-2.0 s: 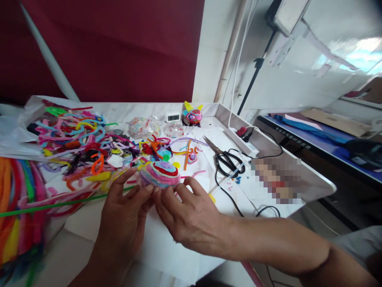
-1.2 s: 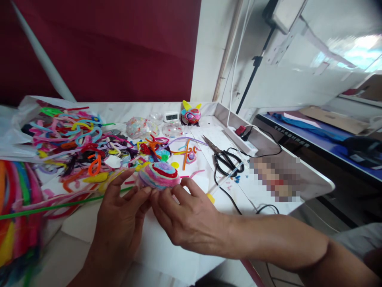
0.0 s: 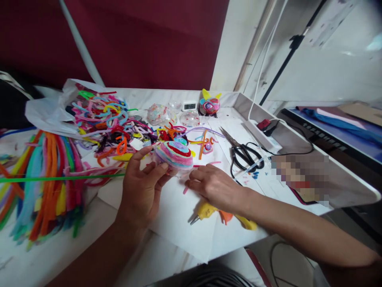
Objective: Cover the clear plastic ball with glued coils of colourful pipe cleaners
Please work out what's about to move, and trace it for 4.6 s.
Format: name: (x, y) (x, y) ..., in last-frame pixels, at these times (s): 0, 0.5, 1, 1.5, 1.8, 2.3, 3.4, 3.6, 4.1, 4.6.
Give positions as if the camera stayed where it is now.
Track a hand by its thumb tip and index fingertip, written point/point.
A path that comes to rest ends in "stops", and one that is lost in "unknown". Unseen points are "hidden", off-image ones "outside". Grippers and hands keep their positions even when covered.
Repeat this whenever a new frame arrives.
yellow hot glue gun: (215, 210) (215, 210) (215, 210) (221, 205) (227, 208) (233, 201) (213, 198) (212, 198) (211, 199) (214, 200)
short pink pipe cleaner: (186, 189) (187, 190) (201, 185) (205, 181) stops
left hand: (171, 163)/(153, 150) (169, 163)/(151, 153) (168, 163)/(154, 155) (171, 167)/(158, 157) (169, 166)/(156, 158) (169, 167)/(155, 157) (171, 168)/(157, 159) (172, 168)/(157, 158) (172, 168)/(156, 157) (172, 168)/(155, 155)
right hand: (193, 188)/(192, 189) (191, 189)/(193, 190) (218, 169)/(213, 174) (237, 219)/(242, 218) (248, 230)/(241, 211) (224, 217)/(228, 206) (210, 206)/(207, 197) (209, 208)/(209, 195) (209, 206)/(208, 195) (212, 208)/(211, 196)

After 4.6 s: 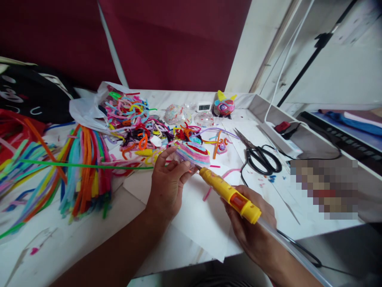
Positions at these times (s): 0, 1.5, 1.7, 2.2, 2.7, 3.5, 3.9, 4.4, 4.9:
yellow hot glue gun: (232, 196) (232, 199) (229, 199) (234, 201) (235, 201) (229, 200) (232, 202) (237, 202) (239, 201)
right hand: (229, 203)/(229, 192) (230, 204)/(230, 194) (227, 201)/(228, 192) (233, 205)/(232, 196) (234, 205)/(233, 196) (228, 204)/(227, 195) (232, 205)/(230, 196) (236, 207)/(236, 197) (239, 208)/(238, 199)

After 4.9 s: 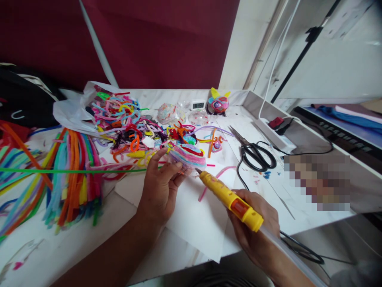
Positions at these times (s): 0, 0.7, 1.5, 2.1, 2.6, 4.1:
yellow hot glue gun: (232, 202) (233, 202) (247, 206) (236, 209) stops
short pink pipe cleaner: (217, 176) (217, 176) (217, 176) (212, 185) (201, 186) (184, 162)
right hand: (233, 208)/(231, 199) (233, 210)/(232, 200) (246, 222)/(253, 226) (222, 186)/(219, 189) (209, 181)/(210, 185) (201, 172)/(197, 170)

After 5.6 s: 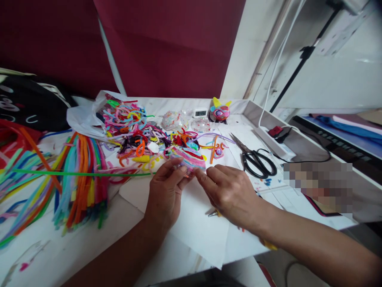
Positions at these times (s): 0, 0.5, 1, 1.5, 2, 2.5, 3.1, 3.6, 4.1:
left hand: (189, 168)/(180, 161) (192, 169)/(181, 161) (191, 168)/(178, 160) (186, 166)/(173, 156) (183, 165)/(171, 157) (179, 164)/(169, 155) (176, 163)/(168, 153) (177, 164)/(169, 154) (180, 163)/(168, 150)
right hand: (202, 181)/(197, 175) (203, 184)/(198, 179) (202, 182)/(197, 176) (206, 182)/(199, 175) (202, 186)/(196, 176) (201, 185)/(193, 174) (204, 184)/(193, 171) (208, 186)/(198, 174) (204, 184)/(196, 176)

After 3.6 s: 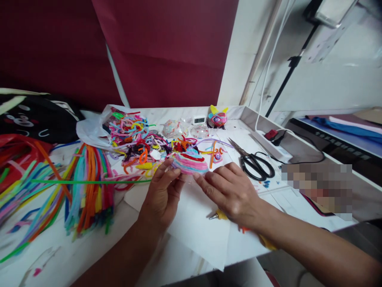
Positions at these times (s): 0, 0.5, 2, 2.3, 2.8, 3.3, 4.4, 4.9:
clear plastic ball with colourful pipe cleaner coils: (190, 165) (189, 162) (205, 130) (220, 121) (218, 125) (218, 126) (204, 130) (204, 132)
yellow hot glue gun: (223, 215) (223, 215) (223, 215) (223, 215) (223, 215) (223, 215) (239, 207) (239, 209)
short pink pipe cleaner: (193, 171) (192, 169) (210, 137) (227, 130) (227, 135) (228, 135) (224, 156) (220, 159)
left hand: (178, 169)/(170, 160) (181, 168)/(169, 157) (199, 134)/(190, 136) (212, 125)/(205, 129) (216, 127)/(210, 126) (214, 128)/(207, 131) (213, 134)/(201, 128) (211, 138)/(200, 130)
right hand: (206, 188)/(197, 178) (203, 186)/(195, 179) (211, 156)/(205, 147) (226, 148)/(220, 137) (221, 153)/(220, 139) (222, 155)/(221, 140) (248, 213)/(244, 208) (256, 227)/(246, 211)

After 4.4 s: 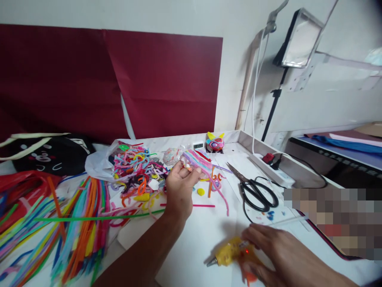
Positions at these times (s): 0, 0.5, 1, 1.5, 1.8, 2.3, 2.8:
clear plastic ball with colourful pipe cleaner coils: (196, 163) (197, 165) (193, 179) (194, 181) (197, 182) (203, 187) (206, 189)
yellow hot glue gun: (236, 250) (240, 250) (243, 251) (258, 231) (269, 199) (267, 196) (264, 198)
short pink pipe cleaner: (217, 189) (214, 192) (205, 210) (203, 211) (207, 213) (211, 217) (213, 219)
left hand: (204, 168)/(194, 161) (203, 171)/(194, 163) (198, 187)/(186, 170) (198, 192)/(192, 173) (202, 195)/(196, 175) (207, 204)/(207, 180) (210, 209)/(210, 184)
right hand: (250, 257)/(245, 250) (265, 277)/(251, 253) (258, 275)/(264, 275) (282, 262)/(271, 235) (278, 222)/(271, 212) (259, 216)/(265, 204) (262, 219)/(265, 200)

